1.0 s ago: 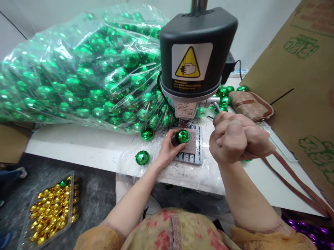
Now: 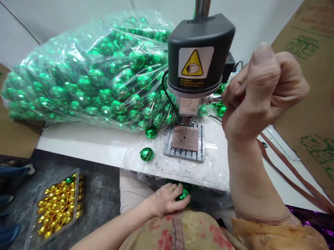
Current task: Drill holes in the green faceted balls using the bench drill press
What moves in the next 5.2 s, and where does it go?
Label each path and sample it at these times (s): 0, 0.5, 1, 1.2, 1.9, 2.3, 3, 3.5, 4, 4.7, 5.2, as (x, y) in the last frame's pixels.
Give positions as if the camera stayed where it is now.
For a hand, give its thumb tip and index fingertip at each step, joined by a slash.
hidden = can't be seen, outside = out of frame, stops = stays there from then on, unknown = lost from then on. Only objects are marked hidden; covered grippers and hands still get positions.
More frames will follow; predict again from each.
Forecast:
green faceted ball: (147, 154) (146, 154) (174, 134) (179, 132) (186, 134) (185, 133) (185, 133) (186, 133) (183, 189) hidden hidden
green faceted ball: (151, 131) (151, 131) (151, 131) (151, 131) (151, 131) (151, 131) (151, 131) (151, 131) (151, 131) (151, 132) (174, 133)
left hand: (184, 202)/(192, 200) (145, 164)/(156, 154) (176, 136)/(169, 129) (181, 134)/(174, 127) (189, 139)/(184, 128) (189, 140)/(184, 128) (189, 139)/(184, 128) (190, 139)/(184, 128) (185, 201)/(190, 192) (155, 137)/(154, 130) (176, 135)/(170, 127)
right hand: (261, 50)/(248, 98) (265, 51)/(248, 93) (263, 53)/(247, 98) (260, 53)/(246, 101) (256, 58)/(245, 104) (241, 96)/(230, 124) (231, 115)/(239, 136) (228, 116)/(234, 136) (276, 40)/(248, 100) (263, 58)/(237, 107) (260, 62)/(240, 106)

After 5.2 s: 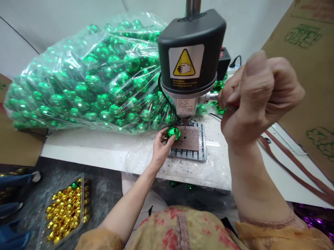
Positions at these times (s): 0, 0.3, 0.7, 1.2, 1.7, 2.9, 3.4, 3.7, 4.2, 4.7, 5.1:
green faceted ball: (173, 133) (180, 133) (185, 134) (186, 133) (185, 134) (186, 147) hidden hidden hidden hidden hidden
green faceted ball: (254, 148) (254, 148) (254, 148) (254, 148) (254, 148) (254, 148) (254, 148) (223, 145) (179, 140) (182, 133) (186, 133)
drill press feed lever: (217, 97) (221, 94) (221, 93) (218, 97) (217, 100) (224, 95) (230, 91) (232, 90) (225, 93) stops
left hand: (175, 136)/(169, 128) (182, 137)/(176, 127) (189, 138)/(183, 127) (190, 139)/(184, 127) (190, 139)/(184, 127) (192, 155)/(183, 143) (210, 182)/(217, 181) unknown
right hand: (253, 56)/(236, 104) (250, 57)/(243, 104) (254, 54)/(242, 102) (237, 92)/(234, 124) (226, 108)/(238, 133) (247, 36)/(251, 88) (250, 32)/(247, 84) (252, 29)/(246, 85) (245, 39)/(248, 91) (250, 38)/(245, 92) (253, 37)/(244, 93)

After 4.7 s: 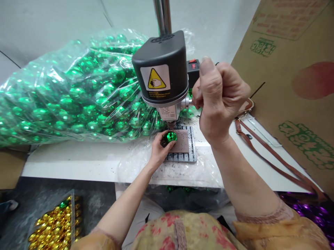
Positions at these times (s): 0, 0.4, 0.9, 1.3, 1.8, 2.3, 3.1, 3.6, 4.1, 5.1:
green faceted ball: (171, 138) (174, 137) (174, 138) (173, 138) (173, 138) (173, 139) (187, 197) hidden hidden hidden
green faceted ball: hidden hidden hidden hidden hidden hidden hidden (219, 116) (203, 123) (172, 135)
drill press feed lever: (192, 101) (192, 101) (190, 103) (190, 106) (191, 108) (192, 109) (195, 98) (218, 96) (217, 94) (195, 100)
left hand: (175, 140)/(169, 131) (179, 142)/(173, 131) (179, 143)/(173, 131) (179, 142)/(173, 132) (179, 143)/(173, 132) (179, 143)/(173, 132) (185, 203)/(194, 202) (220, 130)/(224, 121) unknown
right hand: (201, 61)/(208, 101) (202, 61)/(207, 102) (200, 99)/(207, 127) (199, 108)/(209, 131) (195, 120)/(209, 137) (193, 125)/(207, 141) (199, 63)/(209, 102) (202, 59)/(208, 100) (196, 66)/(208, 102) (201, 67)/(209, 104)

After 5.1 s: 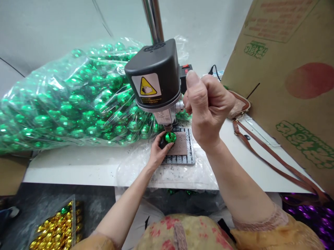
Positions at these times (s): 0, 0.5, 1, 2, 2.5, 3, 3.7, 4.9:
green faceted ball: (170, 138) (171, 140) (173, 141) (173, 141) (172, 140) (181, 197) hidden hidden
drill press feed lever: (185, 105) (184, 104) (183, 106) (185, 111) (182, 106) (184, 107) (204, 99) (200, 103)
left hand: (173, 142)/(166, 131) (176, 144)/(169, 134) (177, 144)/(170, 137) (177, 145)/(171, 137) (176, 144)/(169, 137) (179, 205)/(186, 202) (222, 125)/(222, 110) unknown
right hand: (187, 76)/(199, 109) (188, 77)/(198, 111) (189, 93)/(195, 123) (188, 122)/(204, 140) (188, 99)/(195, 126) (187, 71)/(199, 108) (182, 75)/(201, 106) (178, 79)/(202, 108)

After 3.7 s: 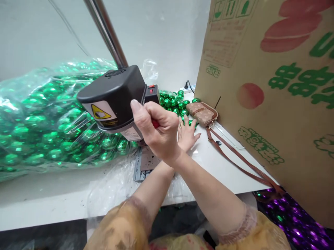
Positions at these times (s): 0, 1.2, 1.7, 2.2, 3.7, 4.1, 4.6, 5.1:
green faceted ball: hidden hidden hidden hidden (190, 182) (128, 180) (116, 181) (132, 174)
green faceted ball: hidden hidden hidden hidden (178, 165) (116, 169) (107, 174) (109, 179)
green faceted ball: hidden hidden hidden hidden (184, 177) (118, 184) (105, 191) (101, 197)
drill press feed lever: (155, 123) (153, 126) (154, 126) (155, 127) (139, 127) (135, 132) stops
right hand: (130, 105)/(154, 128) (127, 108)/(155, 130) (130, 107)/(155, 131) (133, 108)/(155, 132) (135, 116)/(154, 137) (135, 115)/(149, 140) stops

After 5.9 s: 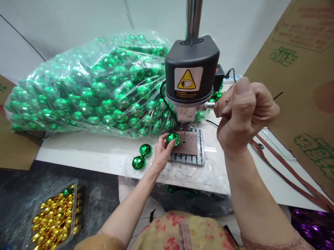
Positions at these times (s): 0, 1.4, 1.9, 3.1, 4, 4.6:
green faceted ball: (173, 140) (184, 139) stops
left hand: (174, 139)/(169, 134) (190, 143)/(183, 132) stops
right hand: (239, 80)/(229, 114) (235, 82)/(237, 116) (230, 94)/(235, 123) (218, 121)/(230, 140) (225, 106)/(228, 130) (218, 115)/(226, 137)

